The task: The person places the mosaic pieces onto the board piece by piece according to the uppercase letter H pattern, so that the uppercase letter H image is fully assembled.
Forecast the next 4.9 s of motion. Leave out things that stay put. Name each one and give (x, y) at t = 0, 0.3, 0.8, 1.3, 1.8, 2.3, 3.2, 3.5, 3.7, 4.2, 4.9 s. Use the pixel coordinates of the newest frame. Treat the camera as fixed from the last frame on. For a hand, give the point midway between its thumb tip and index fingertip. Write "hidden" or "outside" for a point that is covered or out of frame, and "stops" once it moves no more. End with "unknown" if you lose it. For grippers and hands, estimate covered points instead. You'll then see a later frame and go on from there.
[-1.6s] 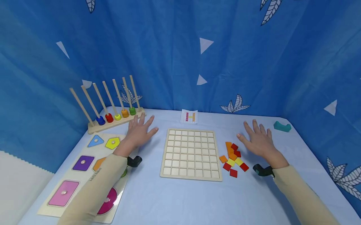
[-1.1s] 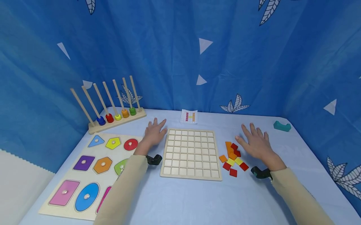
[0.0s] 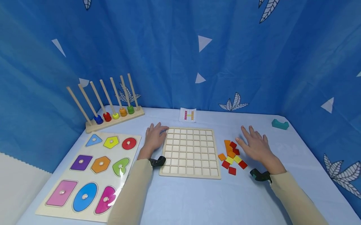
red square mosaic tile: (233, 145) (233, 145) (233, 145) (233, 145) (233, 145) (233, 144) (233, 144) (233, 144) (233, 143) (230, 139) (206, 133)

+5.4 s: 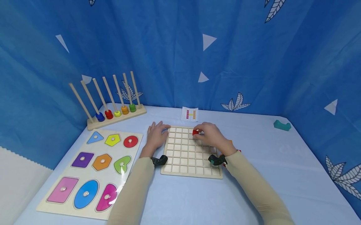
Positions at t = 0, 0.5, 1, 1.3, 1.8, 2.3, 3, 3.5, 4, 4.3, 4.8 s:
red square mosaic tile: (196, 132) (192, 132) (187, 132) (185, 133) stops
right hand: (194, 135) (189, 135) (183, 135) (183, 136) (182, 136) (182, 136) (183, 135) (187, 133) (206, 133) (218, 136) (231, 145)

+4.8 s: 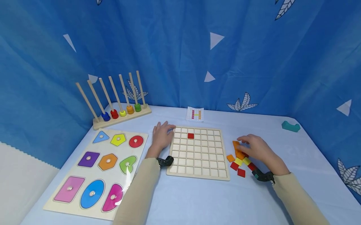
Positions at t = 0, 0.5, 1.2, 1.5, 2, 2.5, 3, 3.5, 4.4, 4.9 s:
red square mosaic tile: (245, 153) (245, 153) (245, 152) (245, 152) (245, 152) (246, 152) (246, 150) (239, 146) (206, 140) (196, 140)
right hand: (238, 146) (244, 152) (245, 155) (246, 155) (245, 155) (245, 155) (245, 154) (238, 149) (204, 142) (194, 142)

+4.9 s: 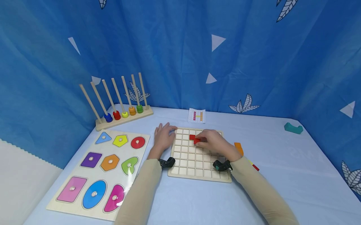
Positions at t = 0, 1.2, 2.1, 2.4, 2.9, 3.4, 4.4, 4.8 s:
right hand: (195, 143) (191, 144) (194, 144) (193, 143) (213, 143) (240, 154) (252, 168) (252, 170)

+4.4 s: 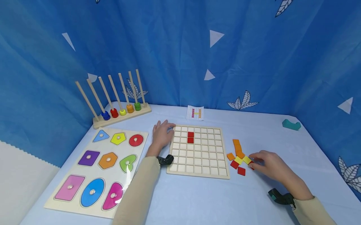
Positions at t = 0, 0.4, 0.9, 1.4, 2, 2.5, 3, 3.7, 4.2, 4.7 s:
red square mosaic tile: (252, 164) (252, 163) (253, 164) (255, 164) (254, 164) (255, 162) (254, 161) (251, 155) (230, 149) (209, 146)
right hand: (250, 165) (251, 166) (252, 168) (255, 168) (255, 168) (255, 167) (255, 166) (250, 160) (230, 152) (208, 149)

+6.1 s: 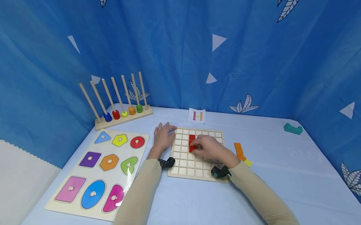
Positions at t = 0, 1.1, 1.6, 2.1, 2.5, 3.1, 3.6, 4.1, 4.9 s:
right hand: (191, 150) (191, 151) (191, 151) (193, 151) (211, 154) (228, 164) (234, 170) stops

